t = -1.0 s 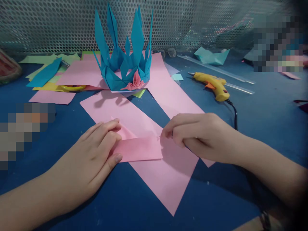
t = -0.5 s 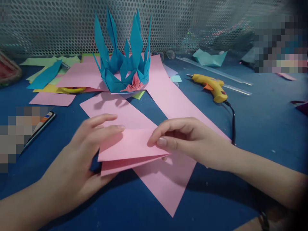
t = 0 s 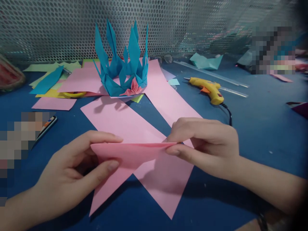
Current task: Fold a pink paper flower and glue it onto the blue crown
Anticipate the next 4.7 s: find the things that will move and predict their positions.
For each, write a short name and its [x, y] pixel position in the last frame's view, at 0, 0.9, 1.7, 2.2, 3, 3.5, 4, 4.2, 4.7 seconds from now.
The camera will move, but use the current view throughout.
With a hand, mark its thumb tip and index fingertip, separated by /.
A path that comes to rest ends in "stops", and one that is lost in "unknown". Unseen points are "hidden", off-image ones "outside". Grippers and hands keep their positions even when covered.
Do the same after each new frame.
creased pink origami paper: [126, 160] [122, 173] [135, 151] [138, 153] [136, 159] [135, 163] [133, 174] [130, 178] [124, 170]
left hand: [111, 159]/[119, 145] [124, 156]/[121, 163] [96, 164]/[110, 165] [107, 163]/[114, 166] [121, 172]/[129, 182] [109, 189]/[132, 187] [125, 190]/[131, 208] [121, 204]/[124, 218] [97, 170]/[99, 179]
right hand: [160, 148]/[165, 155] [144, 158]/[144, 162] [162, 154]/[160, 162] unknown

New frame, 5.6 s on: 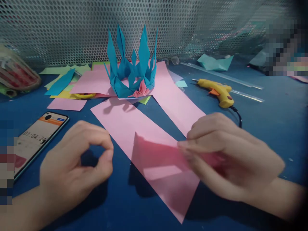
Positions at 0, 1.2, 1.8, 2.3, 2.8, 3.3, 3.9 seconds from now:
creased pink origami paper: [168, 157] [143, 192] [150, 194] [153, 204] [156, 204] [159, 188] [158, 184]
left hand: [106, 146]/[112, 154] [133, 165]/[138, 145] [134, 171]/[137, 169] [141, 175]/[145, 181] [146, 177]/[143, 188] [147, 206]/[150, 195] [133, 179]/[156, 163]
right hand: [184, 147]/[182, 156] [157, 212]/[169, 196] [149, 177]/[135, 158] [145, 185]/[148, 177] [149, 181]/[150, 182] [151, 152]/[153, 154] [160, 136]/[153, 133]

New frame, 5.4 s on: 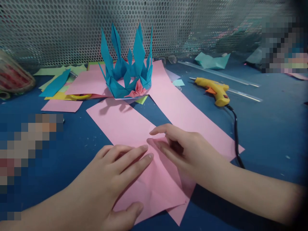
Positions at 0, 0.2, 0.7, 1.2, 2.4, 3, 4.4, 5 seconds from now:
creased pink origami paper: [150, 183] [151, 182] [148, 172] [147, 172] [147, 164] [148, 163] [148, 166] [149, 157]
left hand: [135, 195]/[156, 159] [136, 193]/[157, 163] [136, 186]/[153, 158] [135, 183]/[156, 156] [132, 183]/[160, 170] [132, 183]/[163, 175] [142, 191]/[169, 184] [141, 191]/[169, 188]
right hand: [157, 141]/[150, 135] [159, 139]/[151, 135] [158, 142]/[151, 130] [161, 145]/[150, 127] [161, 147]/[150, 127] [161, 150]/[148, 132] [159, 149]/[147, 145] [166, 162]/[147, 142]

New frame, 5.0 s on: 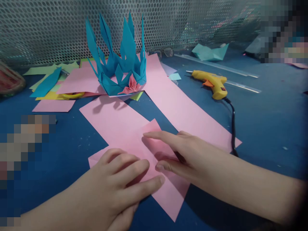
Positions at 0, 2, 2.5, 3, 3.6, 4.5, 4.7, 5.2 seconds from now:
creased pink origami paper: [143, 155] [123, 179] [120, 181] [137, 178] [137, 167] [132, 164] [135, 166] [136, 165]
right hand: [161, 159]/[142, 139] [142, 219]/[129, 167] [138, 201]/[127, 174] [153, 162]/[139, 168] [146, 181]/[147, 190] [142, 152]/[135, 157] [142, 151]/[137, 155] [141, 151]/[138, 152]

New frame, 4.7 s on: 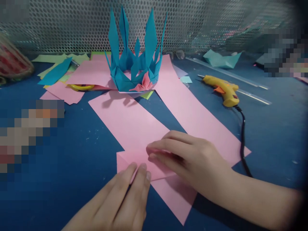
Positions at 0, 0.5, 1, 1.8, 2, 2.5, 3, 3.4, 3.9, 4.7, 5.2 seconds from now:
left hand: [137, 199]/[148, 174] [140, 198]/[149, 173] [134, 201]/[149, 174] [133, 210]/[142, 181] [134, 212]/[142, 182] [127, 207]/[140, 183] [129, 209]/[143, 181] [126, 204]/[135, 186] [108, 187]/[127, 184] [127, 192]/[138, 187] [128, 171]/[132, 156]
right hand: [155, 150]/[148, 154] [153, 150]/[149, 151] [154, 150]/[152, 145] [154, 149]/[152, 146] [155, 149]/[152, 146] [158, 155]/[147, 159] [158, 185]/[151, 188] [158, 171]/[164, 188] [178, 164]/[180, 187] [171, 160]/[170, 179] [154, 174]/[144, 139]

